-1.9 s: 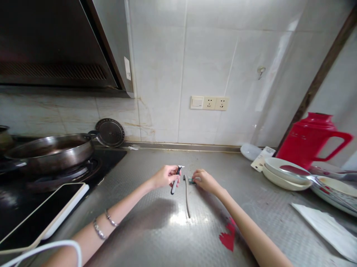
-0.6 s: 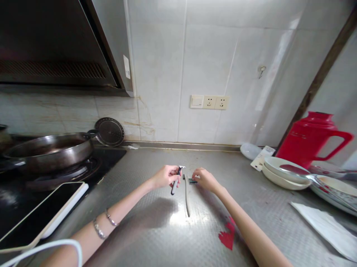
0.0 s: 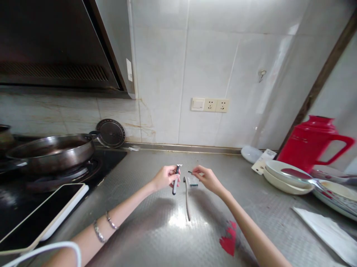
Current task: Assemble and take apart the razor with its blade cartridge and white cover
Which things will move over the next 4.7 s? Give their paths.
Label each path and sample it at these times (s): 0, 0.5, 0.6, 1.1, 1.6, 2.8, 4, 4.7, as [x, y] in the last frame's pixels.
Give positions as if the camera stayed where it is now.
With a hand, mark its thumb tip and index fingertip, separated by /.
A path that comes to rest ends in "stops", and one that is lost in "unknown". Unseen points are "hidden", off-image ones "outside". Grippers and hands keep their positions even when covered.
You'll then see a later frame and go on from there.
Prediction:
black and silver razor handle: [176, 180] [176, 181] [176, 180] [178, 179] [176, 177] [178, 178] [180, 172] [181, 173]
black and green blade cartridge: [191, 173] [189, 173] [189, 172] [186, 173] [184, 171] [181, 160] stops
left hand: [181, 176]/[180, 175] [182, 175]/[180, 175] [182, 175]/[180, 174] [183, 174]/[182, 173] [182, 173]/[179, 172] [186, 180]/[180, 177] [188, 172]/[182, 170] [189, 173]/[184, 174]
right hand: [194, 173]/[193, 174] [190, 176]/[191, 174] [190, 175]/[190, 173] [188, 175]/[187, 172] [189, 175]/[185, 172] [187, 162]/[185, 161] stops

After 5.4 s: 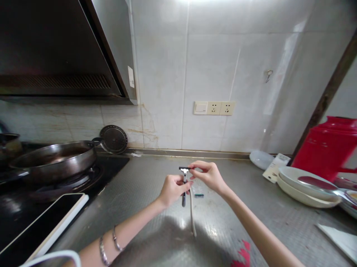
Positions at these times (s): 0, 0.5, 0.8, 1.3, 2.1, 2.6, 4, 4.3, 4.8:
black and silver razor handle: [184, 188] [184, 188] [179, 182] [178, 181] [183, 198] [182, 201] stops
black and green blade cartridge: [185, 168] [184, 168] [179, 163] [173, 163] [180, 185] stops
green-striped blade cartridge: hidden hidden hidden hidden [171, 181] [171, 181] [174, 175] [186, 180] [186, 181]
left hand: [193, 182]/[190, 188] [192, 182]/[190, 187] [186, 175]/[185, 176] [180, 173]/[184, 171] [171, 175]/[173, 179] [167, 172]/[167, 175] [172, 176]/[172, 177] [184, 182]/[184, 182] [185, 181]/[185, 183]
right hand: [191, 171]/[187, 170] [191, 171]/[187, 170] [193, 167]/[189, 162] [183, 183]/[182, 187] [185, 198]/[188, 208] [192, 182]/[195, 192] [198, 174]/[195, 173] [190, 183]/[186, 179] [190, 183]/[188, 182]

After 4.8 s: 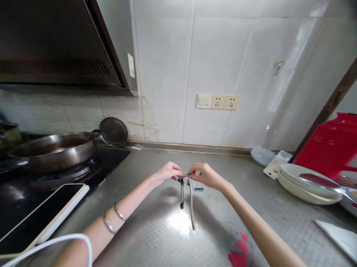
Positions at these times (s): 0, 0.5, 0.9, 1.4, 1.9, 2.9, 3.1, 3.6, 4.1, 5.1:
black and silver razor handle: [182, 194] [182, 194] [182, 194] [182, 194] [182, 194] [180, 192] [187, 187] [246, 192] [248, 197] [257, 205]
black and green blade cartridge: [181, 179] [181, 179] [181, 179] [181, 179] [181, 179] [180, 179] [184, 173] [235, 179] [237, 182] hidden
green-striped blade cartridge: [186, 175] [199, 181] [198, 183] stops
white toothbrush: [191, 204] [191, 204] [191, 204] [191, 204] [191, 204] [191, 204] [191, 204] [192, 200] [193, 199] [216, 183]
left hand: [185, 175]/[185, 177] [183, 167]/[183, 173] [183, 169]/[182, 174] [183, 169]/[183, 175] [181, 164]/[179, 170] [177, 178]/[175, 187] [180, 183]/[178, 191] [198, 207]/[192, 212] [198, 207]/[192, 208] [220, 193]/[216, 198]
right hand: [190, 177]/[188, 176] [205, 182]/[203, 183] [205, 184]/[202, 184] [203, 185]/[201, 185] [195, 179]/[201, 186] [183, 198]/[181, 197] [189, 188]/[188, 186] [246, 193]/[252, 203] [247, 197]/[253, 206] [223, 175]/[222, 186]

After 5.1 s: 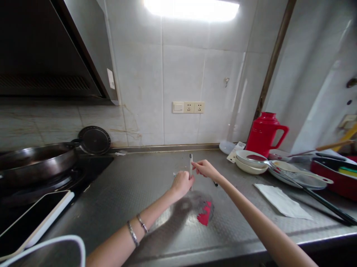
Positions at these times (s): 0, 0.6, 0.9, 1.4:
white toothbrush: [191, 171] [221, 171] [222, 180] [221, 180]
left hand: [191, 177]/[190, 182] [182, 178]/[179, 171] [177, 181]/[173, 174] [176, 180]/[173, 177]
right hand: [193, 163]/[194, 172] [217, 168]/[221, 172] [218, 175]/[223, 180] [216, 175]/[222, 180]

